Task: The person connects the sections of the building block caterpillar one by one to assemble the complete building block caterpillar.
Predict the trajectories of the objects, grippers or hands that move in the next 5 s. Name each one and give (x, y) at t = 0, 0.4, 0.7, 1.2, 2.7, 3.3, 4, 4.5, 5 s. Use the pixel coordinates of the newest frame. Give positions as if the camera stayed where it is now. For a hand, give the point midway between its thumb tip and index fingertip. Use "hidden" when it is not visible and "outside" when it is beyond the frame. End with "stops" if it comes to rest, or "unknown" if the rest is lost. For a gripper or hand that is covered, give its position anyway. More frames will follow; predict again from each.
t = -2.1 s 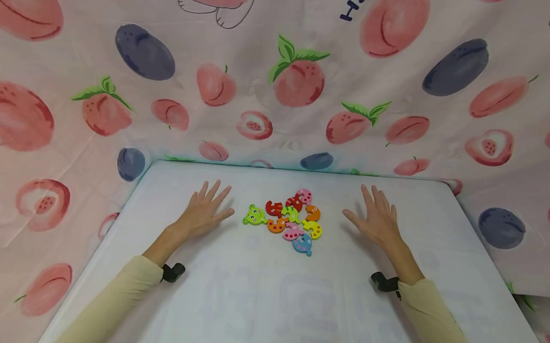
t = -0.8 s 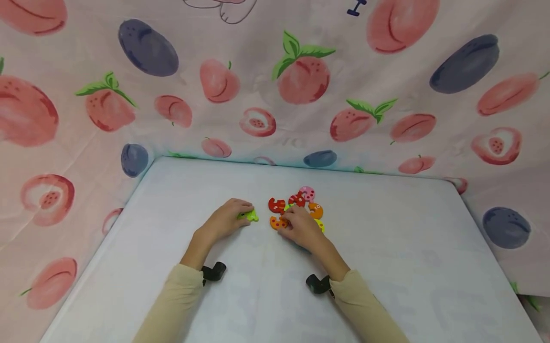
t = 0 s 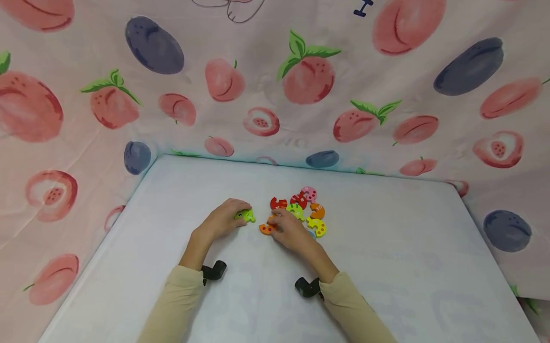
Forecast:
green caterpillar head block: (244, 215) (244, 215) (242, 216) (243, 216) (235, 209) stops
red caterpillar block: (278, 204) (278, 204) (278, 204) (278, 204) (275, 204) (274, 206) (251, 212) (247, 213) (246, 213)
left hand: (251, 215) (251, 216) (249, 216) (249, 216) (241, 210) stops
right hand: (269, 228) (266, 228) (266, 224) (266, 224) (271, 205) (273, 205) (248, 211) stops

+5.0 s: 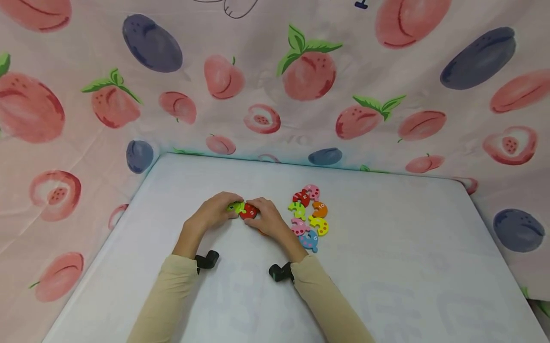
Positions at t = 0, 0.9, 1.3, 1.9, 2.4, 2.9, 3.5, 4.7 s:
orange dotted caterpillar block: (266, 228) (266, 228) (266, 228) (266, 228) (266, 228) (266, 228) (265, 226) (255, 214)
left hand: (242, 208) (243, 207) (243, 207) (244, 207) (249, 209) (251, 211) (253, 214) (244, 215)
right hand: (247, 210) (246, 209) (246, 209) (248, 210) (275, 213) (273, 227) (264, 225) (253, 210)

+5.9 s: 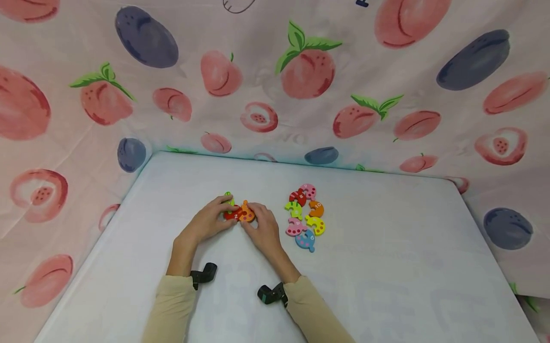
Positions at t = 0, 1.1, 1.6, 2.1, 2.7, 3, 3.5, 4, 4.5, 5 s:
pink dotted caterpillar block: (295, 227) (295, 227) (295, 227) (295, 228) (286, 229) (285, 228) (283, 227) (284, 223) (283, 222) (287, 219)
right hand: (245, 212) (252, 215) (283, 217) (291, 225) (281, 230) (280, 228) (279, 225) (281, 222) (280, 222) (284, 219)

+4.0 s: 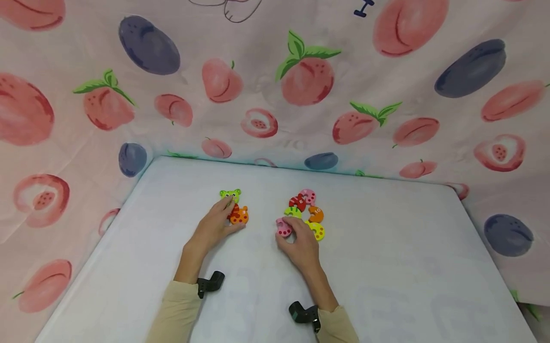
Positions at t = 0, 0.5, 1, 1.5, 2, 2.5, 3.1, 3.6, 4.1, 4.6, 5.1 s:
pink dotted caterpillar block: (284, 228) (283, 227) (286, 224) (277, 220) (251, 207) stops
right hand: (280, 226) (280, 227) (284, 224) (274, 220) (250, 205) (247, 206) (246, 206) (247, 207) (254, 208) (268, 222) (289, 215)

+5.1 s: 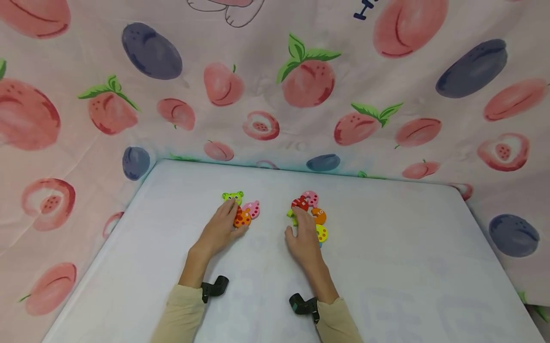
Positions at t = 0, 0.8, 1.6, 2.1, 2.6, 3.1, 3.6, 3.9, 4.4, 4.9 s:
green caterpillar body block: (294, 216) (292, 221) (291, 223) (290, 224) (289, 223) (284, 222) (284, 222) (279, 220) (264, 209) (263, 207)
right hand: (291, 217) (292, 222) (291, 222) (290, 223) (288, 222) (283, 221) (283, 221) (277, 219) (264, 208) (262, 206)

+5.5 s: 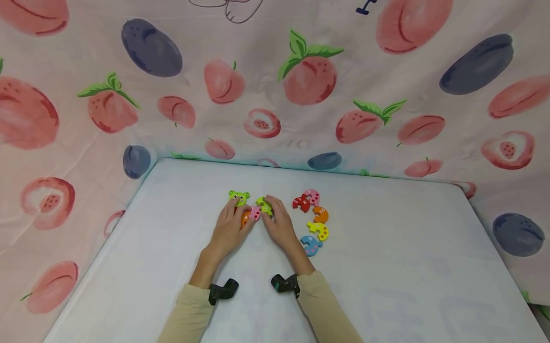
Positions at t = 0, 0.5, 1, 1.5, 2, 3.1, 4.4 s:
right hand: (263, 204) (262, 205) (261, 205) (261, 207) (261, 208) (273, 215) (308, 260)

